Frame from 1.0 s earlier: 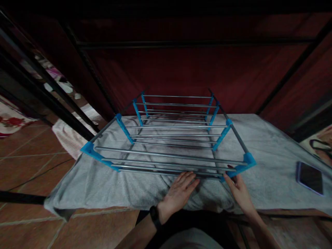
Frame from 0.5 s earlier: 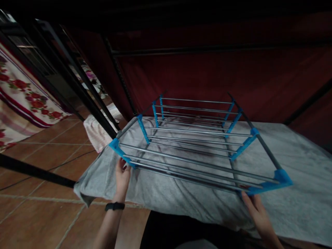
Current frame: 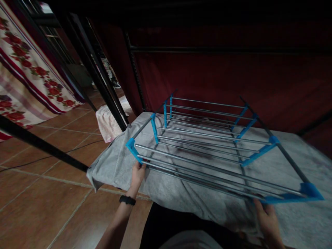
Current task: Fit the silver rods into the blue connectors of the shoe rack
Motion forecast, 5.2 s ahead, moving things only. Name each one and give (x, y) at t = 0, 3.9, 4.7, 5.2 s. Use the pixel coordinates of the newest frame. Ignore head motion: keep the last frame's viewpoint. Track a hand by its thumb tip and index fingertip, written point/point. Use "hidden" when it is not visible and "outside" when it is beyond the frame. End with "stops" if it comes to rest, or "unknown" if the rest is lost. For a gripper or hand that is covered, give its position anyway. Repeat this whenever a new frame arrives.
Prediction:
right hand: (255, 200)/(254, 194) (189, 136)/(185, 134) (179, 128)/(179, 129) (179, 129)/(178, 130)

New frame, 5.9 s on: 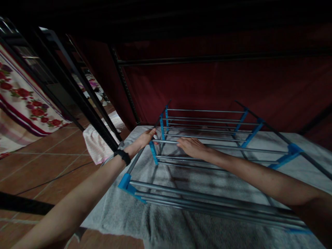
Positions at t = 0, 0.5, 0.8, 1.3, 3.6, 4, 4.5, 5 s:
right hand: (178, 145)/(178, 146) (178, 146)/(178, 146) (180, 144)/(178, 144) (183, 144)/(178, 142) (183, 145)/(185, 145) stops

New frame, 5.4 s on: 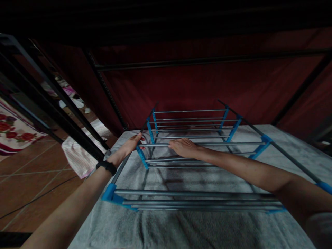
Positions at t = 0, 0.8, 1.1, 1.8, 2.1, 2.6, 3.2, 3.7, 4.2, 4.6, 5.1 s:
silver shoe rack with blue connectors: (195, 156) (195, 156) (196, 156) (193, 152) (196, 148) (194, 149) (193, 149) (193, 149) (193, 149) (189, 151) (189, 153)
left hand: (143, 133)/(144, 140) (146, 138)/(140, 136) (146, 139)/(140, 135) unknown
right hand: (169, 147)/(172, 149) (170, 148)/(172, 148) (170, 148)/(173, 148) (246, 129)/(242, 127) (263, 136)/(256, 140) (258, 135)/(254, 141) (255, 135)/(251, 142) (256, 136)/(251, 141) (255, 136)/(251, 142) (254, 137)/(250, 142) (246, 147)/(240, 143)

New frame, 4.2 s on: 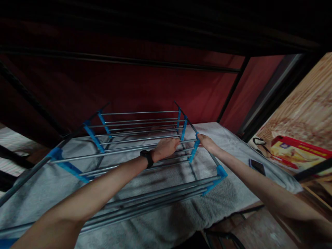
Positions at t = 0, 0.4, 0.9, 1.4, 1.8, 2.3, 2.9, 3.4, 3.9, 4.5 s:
left hand: (180, 143)/(178, 145) (178, 145)/(179, 145) (155, 154)/(159, 140) (62, 139)/(59, 143) (70, 144)/(71, 154) (75, 148)/(69, 153) (75, 148)/(67, 153) (77, 152)/(69, 154) (79, 152)/(74, 154) (83, 150)/(74, 153)
right hand: (196, 134)/(195, 139) (196, 135)/(195, 139) (189, 145)/(186, 141) (185, 145)/(182, 144) (185, 145)/(184, 146) (185, 144)/(182, 144) stops

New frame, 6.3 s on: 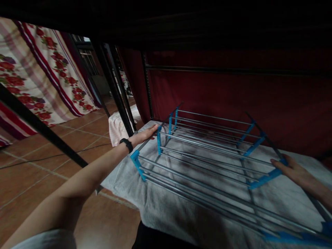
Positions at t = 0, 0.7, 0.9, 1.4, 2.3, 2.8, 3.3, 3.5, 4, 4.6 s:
silver shoe rack with blue connectors: (201, 155) (198, 153) stops
left hand: (159, 126)/(159, 128) (138, 141)/(144, 141) (137, 143)/(147, 147) (139, 143)/(146, 152) (140, 144)/(144, 156) (139, 144)/(147, 150) (139, 144)/(148, 150) (139, 145)/(147, 150) (143, 145)/(147, 148) (152, 158)/(151, 150)
right hand: (272, 158)/(280, 155) (276, 167)/(272, 156) (275, 166)/(269, 151) (197, 192)/(193, 182) (201, 191)/(196, 184) (200, 191)/(195, 184) (200, 191)/(195, 185) (201, 191)/(195, 185) (199, 191)/(194, 182) (204, 195)/(203, 190)

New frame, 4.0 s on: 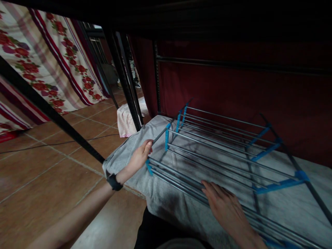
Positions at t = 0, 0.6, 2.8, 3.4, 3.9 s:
silver shoe rack with blue connectors: (206, 154) (206, 155) (220, 155) (212, 155) (213, 155)
left hand: (152, 143)/(156, 145) (161, 156)/(159, 147) (154, 138)/(157, 137) (148, 143)/(154, 141) (149, 143)/(154, 141)
right hand: (206, 192)/(201, 183) (211, 197)/(210, 191) (208, 190)/(209, 189) (210, 192)/(209, 188) (210, 193)/(209, 189)

